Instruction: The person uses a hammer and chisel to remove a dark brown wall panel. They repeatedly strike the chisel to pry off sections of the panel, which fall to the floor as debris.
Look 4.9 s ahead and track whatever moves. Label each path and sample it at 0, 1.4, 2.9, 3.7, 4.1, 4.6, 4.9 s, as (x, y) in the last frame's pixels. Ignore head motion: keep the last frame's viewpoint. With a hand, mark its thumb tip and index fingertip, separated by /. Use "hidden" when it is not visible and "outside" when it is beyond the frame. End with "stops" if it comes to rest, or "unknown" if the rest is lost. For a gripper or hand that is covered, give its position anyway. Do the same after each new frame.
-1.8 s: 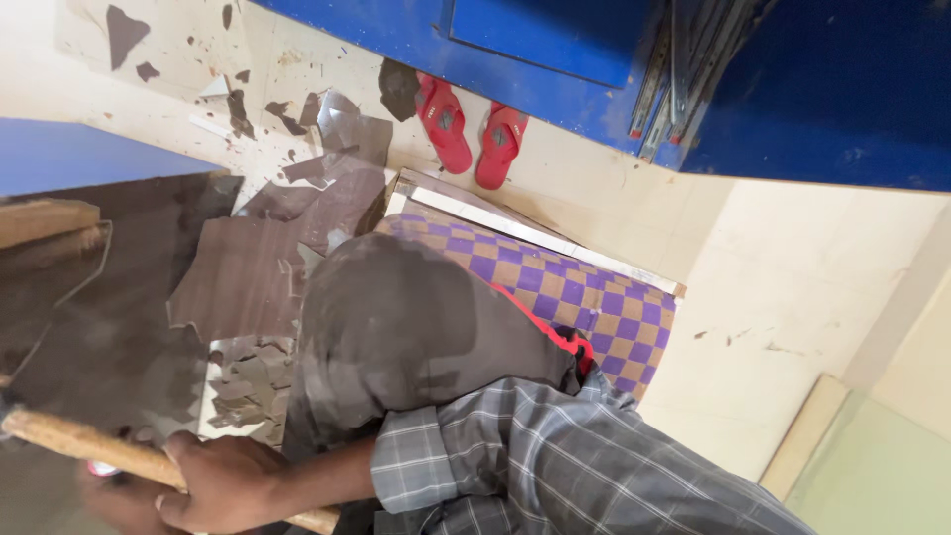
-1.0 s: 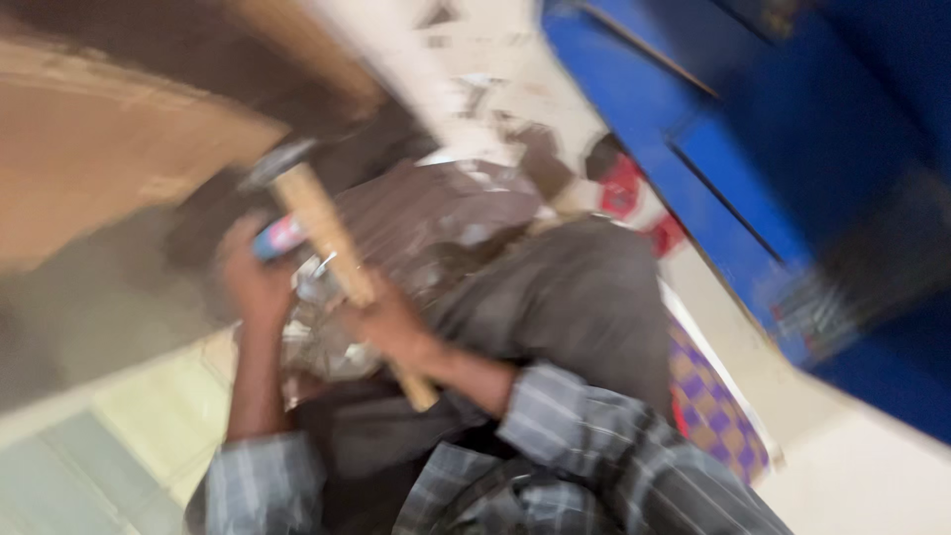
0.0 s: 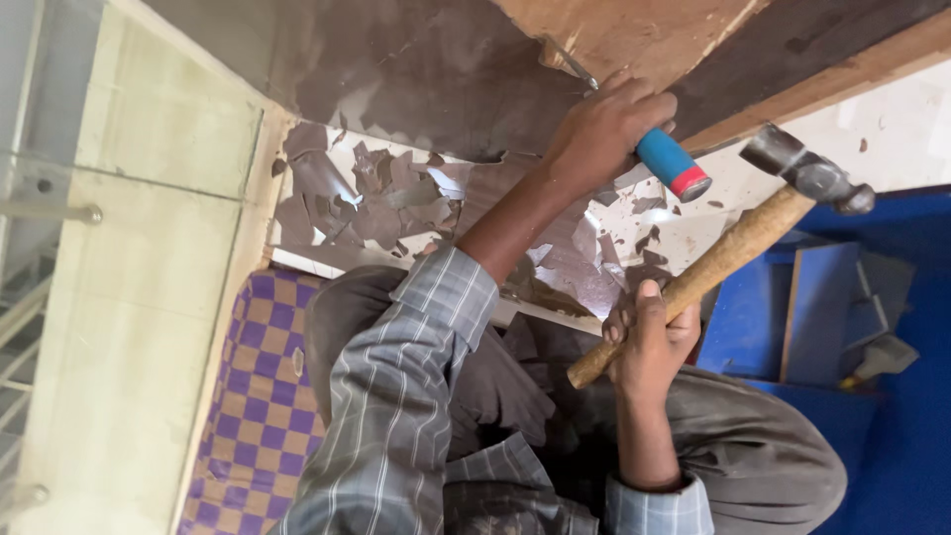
ball-peen hammer with wooden handle: (728, 253) (771, 296) (796, 274) (740, 284) (775, 294) (698, 241) (772, 358)
chisel with blue and red handle: (632, 122) (642, 115) (639, 120) (610, 100) (633, 126) stops
left hand: (666, 128)/(656, 119) (672, 134)/(671, 105) (680, 121)/(671, 112) (630, 112)/(633, 93) (664, 146)/(659, 126) (664, 141)/(661, 122) (667, 135)/(664, 116)
right hand: (648, 284)/(649, 290) (699, 291)/(693, 306) (712, 290)/(716, 296) (681, 296)/(684, 305) (696, 294)/(696, 313) (666, 289)/(679, 302) (701, 306)/(692, 325)

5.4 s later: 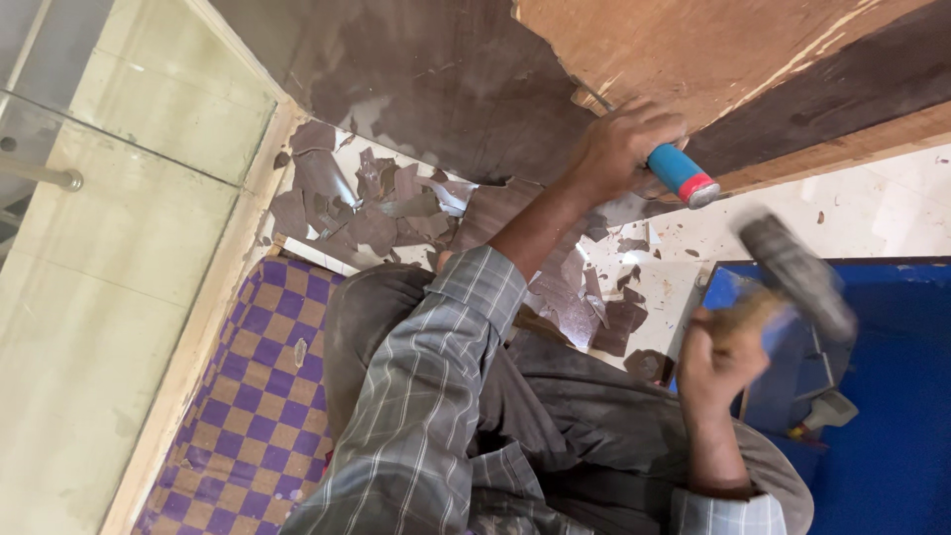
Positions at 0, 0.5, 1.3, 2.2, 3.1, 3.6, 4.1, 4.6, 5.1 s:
ball-peen hammer with wooden handle: (758, 308) (748, 268) (751, 267) (779, 285) (731, 289) (783, 301) (728, 291) (727, 275) (763, 299)
chisel with blue and red handle: (646, 146) (644, 146) (642, 150) (639, 146) (618, 136) (636, 144) stops
left hand: (680, 154)/(679, 133) (676, 152)/(676, 138) (675, 156)/(675, 139) (679, 152)/(668, 143) (642, 152)/(644, 127) (673, 148)/(663, 141) (675, 146)/(660, 138) (677, 152)/(670, 135) (676, 156)/(668, 136)
right hand: (699, 313)/(699, 313) (700, 311)/(703, 320) (699, 309)/(706, 315) (709, 313)/(715, 322) (694, 316)/(702, 324) (717, 313)/(720, 324) (689, 309)/(698, 316) (688, 309)/(694, 321) (707, 312)/(712, 323)

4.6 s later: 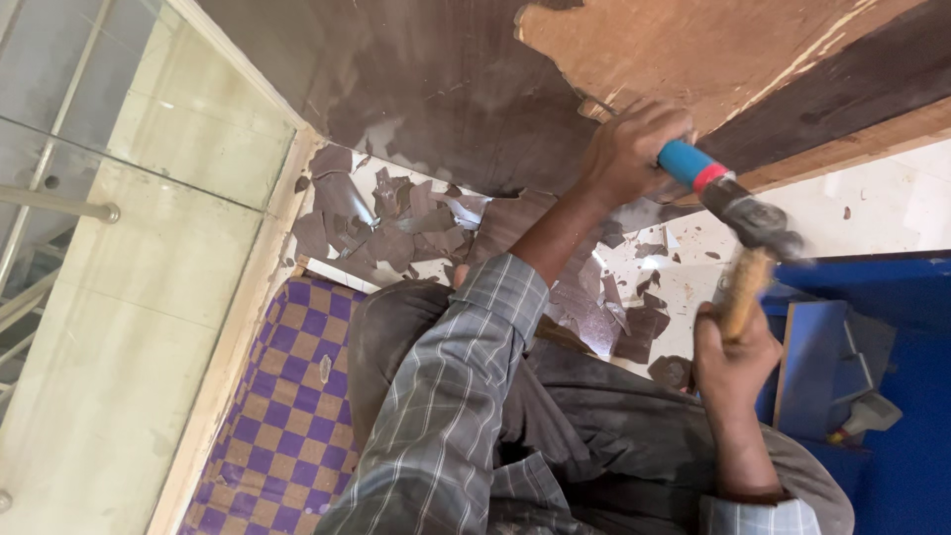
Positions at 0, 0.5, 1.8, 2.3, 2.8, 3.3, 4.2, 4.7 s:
ball-peen hammer with wooden handle: (749, 275) (788, 297) (805, 327) (743, 279) (755, 275) (817, 294) (823, 305) (714, 314)
chisel with blue and red handle: (651, 146) (651, 147) (648, 162) (648, 154) (650, 159) (653, 161) (654, 161) (640, 170)
left hand: (688, 155)/(680, 139) (688, 159)/(678, 140) (679, 180)/(678, 158) (684, 160)/(686, 150) (671, 173)/(680, 155) (673, 174)/(682, 159) (681, 169)/(691, 154) (660, 174)/(675, 169)
right hand: (711, 311)/(718, 323) (731, 313)/(737, 324) (736, 327)/(728, 338) (706, 321)/(714, 326) (712, 312)/(719, 318) (743, 315)/(749, 324) (737, 321)/(744, 323) (655, 328)/(658, 334)

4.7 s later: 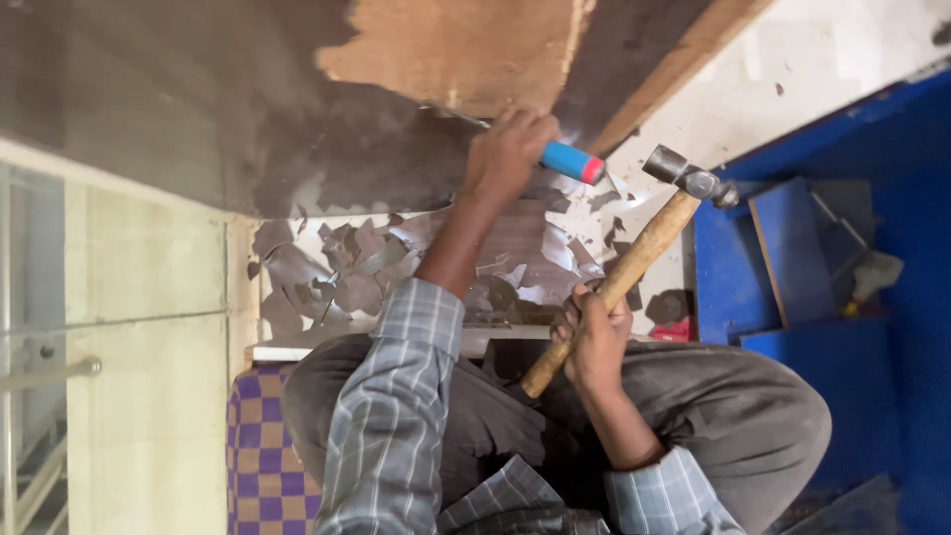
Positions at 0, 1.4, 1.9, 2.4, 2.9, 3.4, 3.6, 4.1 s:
ball-peen hammer with wooden handle: (636, 260) (647, 269) (640, 266) (642, 268) (631, 281) (634, 289) (595, 275) (610, 270)
left hand: (541, 141)/(550, 133) (532, 167)/(543, 140) (539, 152)/(546, 148) (539, 152)/(547, 146) (549, 147)/(547, 139) (538, 150)/(542, 140) (540, 146)/(546, 138) (538, 142)/(546, 132)
right hand: (585, 293)/(590, 297) (596, 287)/(603, 298) (590, 288)/(599, 298) (589, 293)/(595, 301) (575, 306)/(581, 315) (573, 313)/(579, 321) (556, 311)/(557, 318) (567, 302)/(574, 312)

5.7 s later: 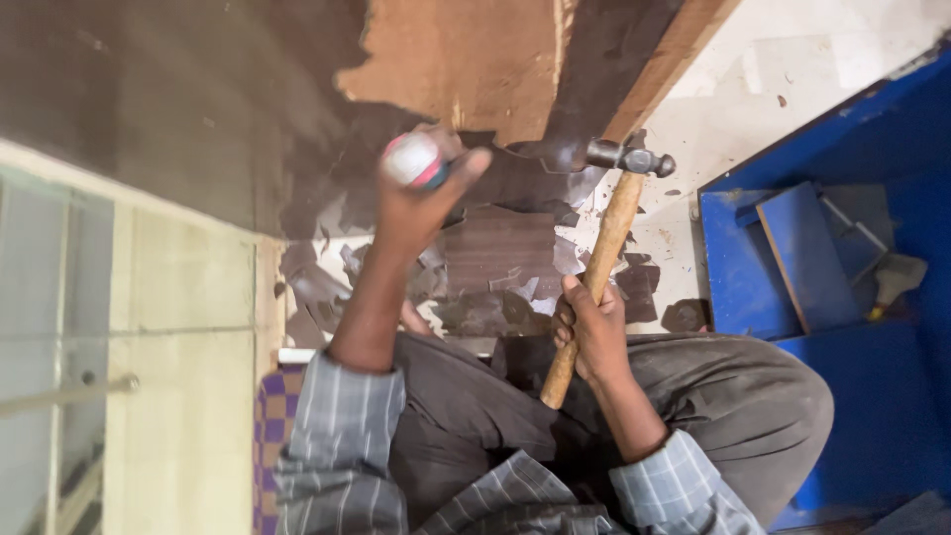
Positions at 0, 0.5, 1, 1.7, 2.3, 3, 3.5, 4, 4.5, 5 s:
ball-peen hammer with wooden handle: (605, 256) (637, 182) (655, 197) (652, 192) (652, 201) (635, 230) (620, 288) (612, 288) (581, 284) (581, 279)
chisel with blue and red handle: (421, 160) (477, 388) (488, 372) (444, 299) (503, 167) (508, 162) (509, 152) (506, 149) (509, 150) (470, 140)
left hand: (482, 160)/(457, 166) (414, 529)/(414, 511) (455, 493)/(447, 481) (469, 384)/(479, 383) (500, 177)/(526, 153) (508, 173)/(529, 155) (513, 162)/(533, 148) (513, 162)/(535, 148) (512, 156)/(533, 139) (476, 153)/(498, 127)
right hand: (568, 279)/(576, 297) (592, 235)/(602, 243) (610, 241)/(616, 249) (609, 236)/(612, 248) (610, 237)/(616, 246) (593, 263)/(599, 275) (571, 314)/(577, 329) (555, 317)/(563, 328) (547, 315)/(556, 327) (546, 311)/(552, 315)

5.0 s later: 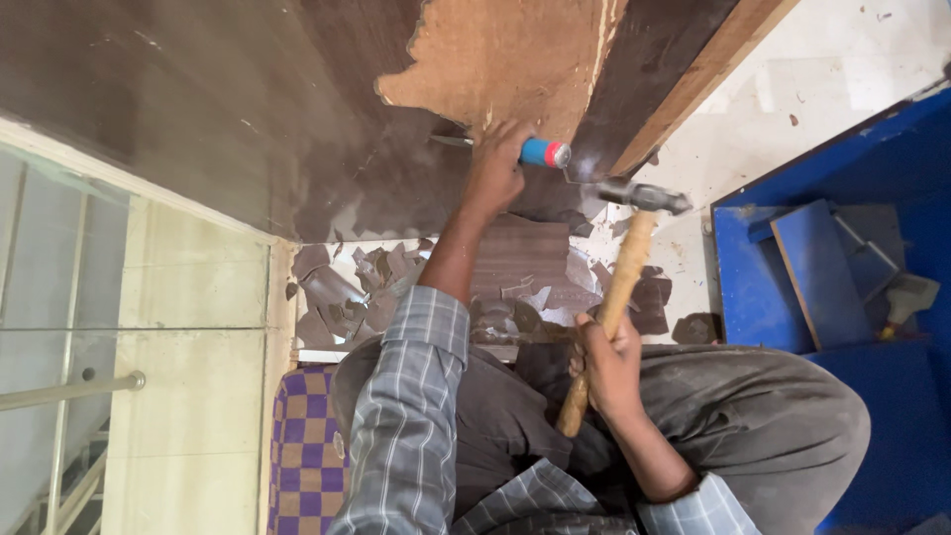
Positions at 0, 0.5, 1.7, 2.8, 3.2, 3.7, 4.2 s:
ball-peen hammer with wooden handle: (620, 285) (651, 288) (621, 286) (651, 288) (644, 294) (667, 303) (667, 290)
chisel with blue and red handle: (505, 147) (548, 160) stops
left hand: (510, 160)/(535, 135) (547, 173)/(572, 157) (548, 168)/(576, 150) (550, 173)/(575, 164) (548, 172)/(574, 162) (549, 172)/(576, 161) (549, 171)/(577, 155)
right hand: (584, 316)/(589, 320) (607, 312)/(612, 321) (594, 315)/(595, 318) (606, 315)/(612, 324) (601, 319)/(606, 329) (609, 328)/(612, 334) (605, 308)/(606, 316)

